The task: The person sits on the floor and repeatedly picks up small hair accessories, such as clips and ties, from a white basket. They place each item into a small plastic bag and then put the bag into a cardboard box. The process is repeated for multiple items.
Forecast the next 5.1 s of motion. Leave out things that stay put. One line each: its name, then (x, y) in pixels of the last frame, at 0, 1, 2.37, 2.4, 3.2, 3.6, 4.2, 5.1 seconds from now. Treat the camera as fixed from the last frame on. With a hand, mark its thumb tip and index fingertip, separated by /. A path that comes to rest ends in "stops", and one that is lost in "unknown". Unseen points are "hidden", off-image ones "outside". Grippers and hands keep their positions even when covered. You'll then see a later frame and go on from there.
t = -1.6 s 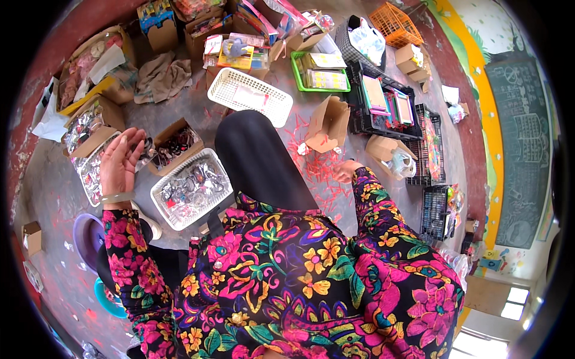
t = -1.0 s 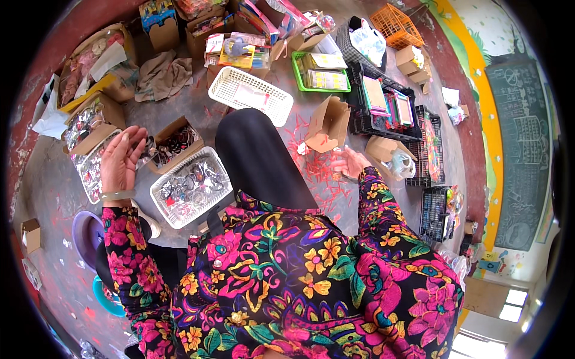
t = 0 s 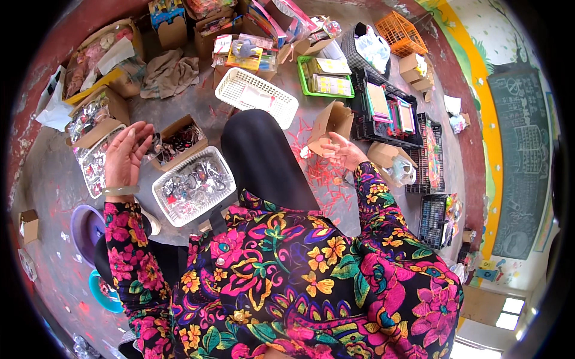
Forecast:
small clear bag of dark hair ties: (154, 146) (123, 132) (139, 127) (139, 128) (137, 129) (137, 128) (130, 128) (131, 127)
left hand: (132, 130)/(142, 124) (103, 132)/(111, 117) (119, 130)/(128, 122) (120, 129)/(128, 121) (112, 135)/(123, 123) (116, 129)/(125, 125) (114, 127)/(123, 121) (111, 126)/(121, 122)
right hand: (336, 151)/(330, 134) (125, 120)/(124, 116) (136, 113)/(134, 113) (136, 113)/(134, 112) (138, 113)/(131, 116) (139, 114)/(131, 117) (127, 116)/(128, 116) (130, 110)/(131, 115)

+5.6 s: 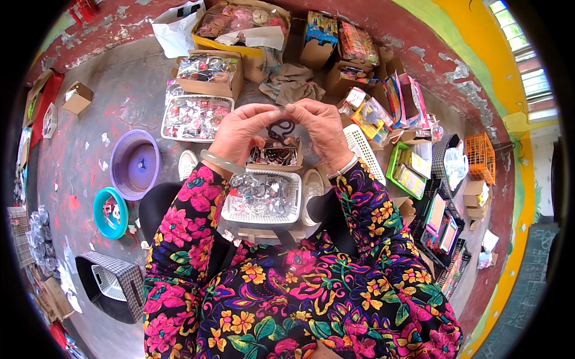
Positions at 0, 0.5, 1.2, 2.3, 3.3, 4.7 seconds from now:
small clear bag of dark hair ties: (281, 128) (277, 130) (274, 128) (280, 134) (278, 190) hidden
left hand: (270, 110)/(276, 110) (268, 113)/(273, 114) (263, 109)/(271, 113) (276, 118)/(276, 118) (242, 107)/(250, 102) (248, 117)/(255, 116)
right hand: (290, 109)/(287, 116) (287, 112)/(288, 116) (288, 111)/(284, 114) (292, 117)/(288, 120) (284, 178)/(284, 178) (364, 166)/(365, 165)

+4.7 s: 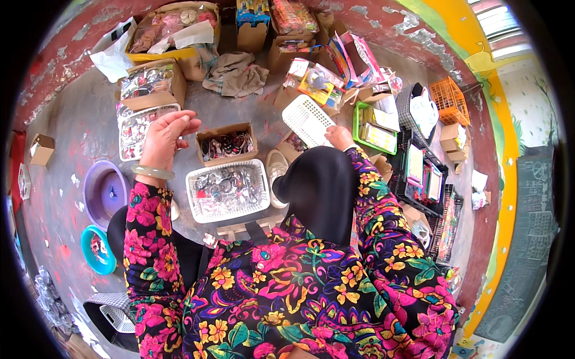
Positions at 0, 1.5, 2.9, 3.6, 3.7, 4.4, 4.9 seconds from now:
stack of clear plastic bags with red strips: hidden (212, 147) (203, 130) (206, 130) (207, 128) (219, 125) (210, 121)
left hand: (183, 117)/(191, 113) (220, 149)/(225, 140) (208, 124)/(211, 115) (211, 127)/(213, 117) (211, 125)/(213, 115) (203, 116)/(198, 101) (208, 120)/(214, 116)
right hand: (326, 134)/(327, 133) (209, 140)/(208, 125) (210, 112)/(217, 118) (210, 115)/(225, 121) (214, 111)/(229, 116) (229, 112)/(226, 109) (218, 99)/(228, 105)

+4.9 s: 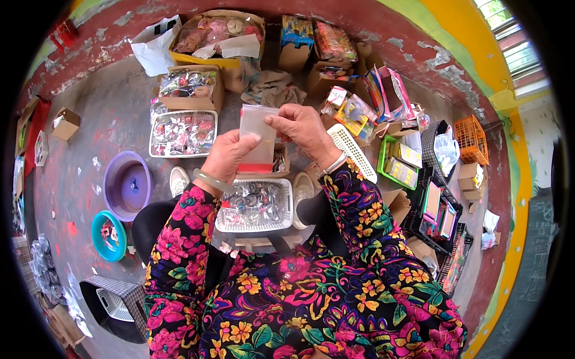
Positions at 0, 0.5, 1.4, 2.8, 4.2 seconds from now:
stack of clear plastic bags with red strips: (257, 138) (255, 144) (256, 148) (260, 157) (267, 164)
left hand: (256, 137)/(261, 135) (259, 140)/(262, 135) (262, 144)/(264, 138) (261, 170)/(262, 158) (262, 180)/(271, 160)
right hand: (268, 119)/(276, 126) (264, 131)/(271, 127) (268, 138)/(264, 132) (275, 141)/(270, 139) (283, 154)/(275, 149)

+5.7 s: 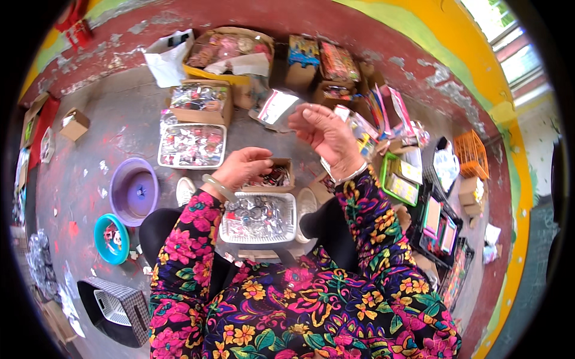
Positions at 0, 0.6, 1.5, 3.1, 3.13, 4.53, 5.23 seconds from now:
single clear plastic bag with red strip: (278, 108) (241, 135) (268, 163) (263, 158) (263, 158) (270, 163) (269, 161)
left hand: (268, 161)/(269, 155) (239, 133)/(247, 131) (262, 159)/(264, 158) (259, 160)/(263, 156) (260, 161)/(265, 155) (267, 174)/(270, 162) (271, 173)/(270, 165)
right hand: (309, 112)/(300, 108) (275, 157)/(271, 157) (273, 149)/(271, 156) (267, 158)/(271, 154) (268, 157)/(272, 153) (272, 162)/(264, 128) (270, 161)/(265, 132)

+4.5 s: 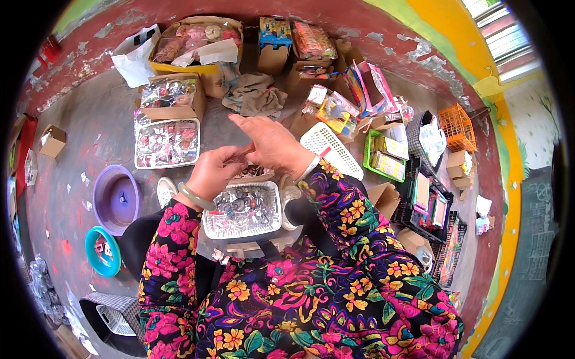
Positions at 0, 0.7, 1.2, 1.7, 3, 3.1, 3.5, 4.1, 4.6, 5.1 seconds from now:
single clear plastic bag with red strip: (244, 154) (242, 153) (250, 152) (230, 134) (223, 140) (225, 137) (214, 129) (176, 151) (182, 156) (197, 136)
left hand: (242, 166)/(245, 153) (246, 166)/(245, 157) (245, 154)/(254, 149) (223, 135)/(234, 132) (222, 135)/(229, 132) (222, 136)/(227, 130) (203, 133)/(207, 125) (171, 152)/(179, 145) (177, 159)/(185, 150) (193, 139)/(199, 134)
right hand: (246, 153)/(234, 118) (243, 153)/(235, 123) (239, 157)/(232, 122) (242, 138)/(237, 125) (234, 147)/(231, 141) (234, 146)/(229, 138) (232, 139)/(227, 132) (242, 167)/(244, 163) (245, 167)/(250, 165) (252, 153)/(260, 147)

